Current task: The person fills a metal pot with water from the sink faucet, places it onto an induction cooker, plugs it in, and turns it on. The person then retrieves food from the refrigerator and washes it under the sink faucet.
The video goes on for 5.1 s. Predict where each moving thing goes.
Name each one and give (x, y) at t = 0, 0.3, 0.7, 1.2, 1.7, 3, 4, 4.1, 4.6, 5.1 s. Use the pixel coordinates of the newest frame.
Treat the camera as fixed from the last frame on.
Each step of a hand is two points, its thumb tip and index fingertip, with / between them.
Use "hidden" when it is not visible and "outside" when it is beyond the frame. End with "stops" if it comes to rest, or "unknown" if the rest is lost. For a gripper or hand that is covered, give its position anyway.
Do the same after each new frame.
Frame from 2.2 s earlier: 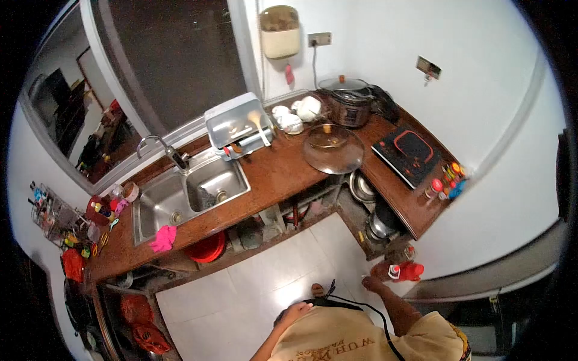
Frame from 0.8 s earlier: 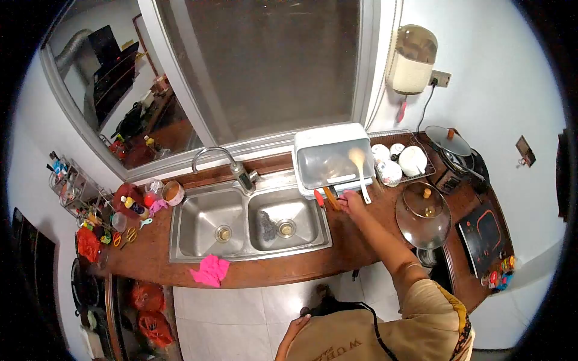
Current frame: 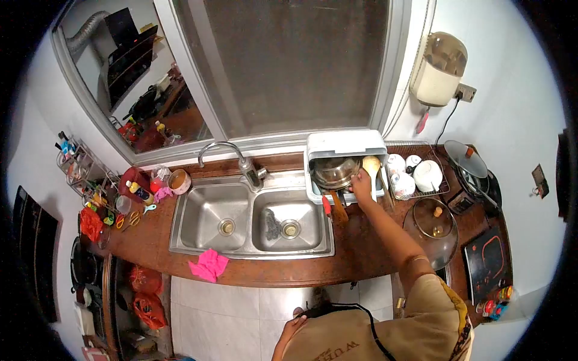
stainless steel bowl: (335, 171) (334, 172) (334, 171) (335, 170) (337, 173) (347, 183) (365, 197) (366, 201) (309, 248) (285, 279)
left hand: (304, 318)/(307, 323) (303, 318)/(306, 326) (303, 318)/(305, 326) (304, 318)/(307, 326) (302, 318)/(307, 324) (302, 315)/(304, 322) (296, 319)/(298, 323) (295, 317)/(298, 322) (297, 285)/(296, 272) (277, 306)/(275, 298)
right hand: (350, 175)/(354, 172) (353, 172)/(355, 172) (352, 173)/(358, 169) (351, 168)/(350, 170) (360, 177)/(359, 180) (375, 184)/(366, 188) (381, 215)/(372, 214) (384, 221)/(376, 219) (349, 231)/(333, 234) (350, 185)/(352, 168)

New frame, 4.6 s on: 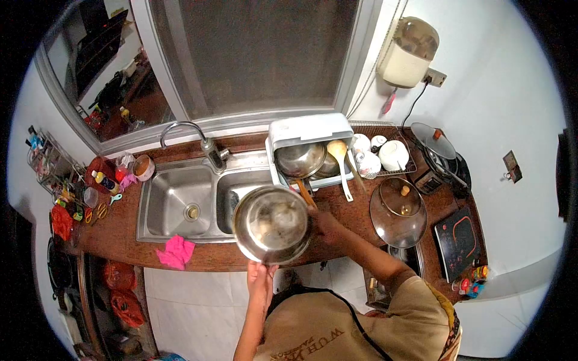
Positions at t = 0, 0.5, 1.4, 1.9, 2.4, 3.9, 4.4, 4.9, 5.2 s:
stainless steel bowl: (273, 225) (251, 260) (189, 310) (159, 312) (140, 280) (124, 250) (140, 228) (166, 231) (172, 231)
translucent dish box lid: (310, 129) (310, 130) (308, 150) stops
bright pink cloth: (176, 252) (176, 252) (176, 252) (173, 255) (166, 251) (139, 249) stops
left hand: (263, 265)/(262, 252) (245, 288)/(242, 280) (191, 329)/(191, 323) (161, 330)/(162, 324) (141, 299)/(141, 294) (136, 276)/(136, 277) (133, 256)/(134, 253) (162, 250)/(165, 247) (168, 250)/(172, 249)
right hand: (313, 206)/(297, 209) (312, 161)/(314, 143) (241, 254)/(241, 251) (179, 273)/(171, 261) (163, 253)/(163, 246) (122, 250)/(136, 240) (166, 239)/(167, 238) (187, 233)/(189, 232) (200, 193)/(203, 194)

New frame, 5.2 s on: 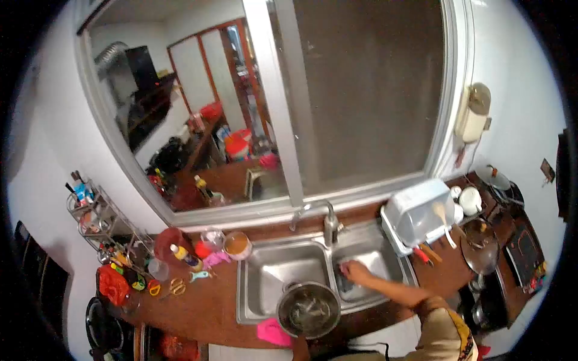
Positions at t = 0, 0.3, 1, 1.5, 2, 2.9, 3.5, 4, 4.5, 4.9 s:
stainless steel bowl: (308, 310) (310, 314) (307, 325) (310, 323) (324, 317) (331, 287) stops
curved faucet spout: (311, 205) (311, 205) (311, 205) (312, 205) (327, 213) stops
left hand: (307, 330)/(308, 329) (305, 335)/(303, 333) (305, 343)/(300, 344) (308, 342)/(303, 338) (319, 335)/(312, 331) (326, 304)/(322, 299) (327, 304)/(322, 300) (325, 302)/(319, 301) (327, 301)/(323, 298) (329, 300)/(326, 297)
right hand: (343, 269)/(344, 269) (347, 236)/(348, 221) (344, 244)/(348, 239) (297, 224)/(298, 215) (322, 232)/(319, 233) (378, 324)/(384, 320) (371, 335)/(380, 329) (377, 332)/(380, 328) (378, 325)/(379, 324) (379, 327)/(379, 326)

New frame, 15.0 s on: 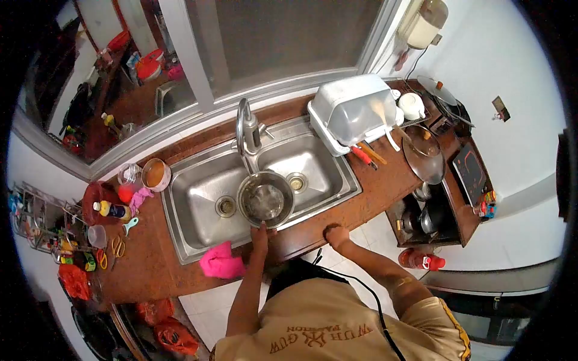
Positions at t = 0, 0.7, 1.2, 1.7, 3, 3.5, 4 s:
right hand: (331, 235)/(331, 234) (331, 237)/(331, 237) (330, 236)/(330, 235) (331, 241)/(331, 235) (331, 245)/(330, 234) (305, 189)/(307, 186) (266, 149)/(273, 145)

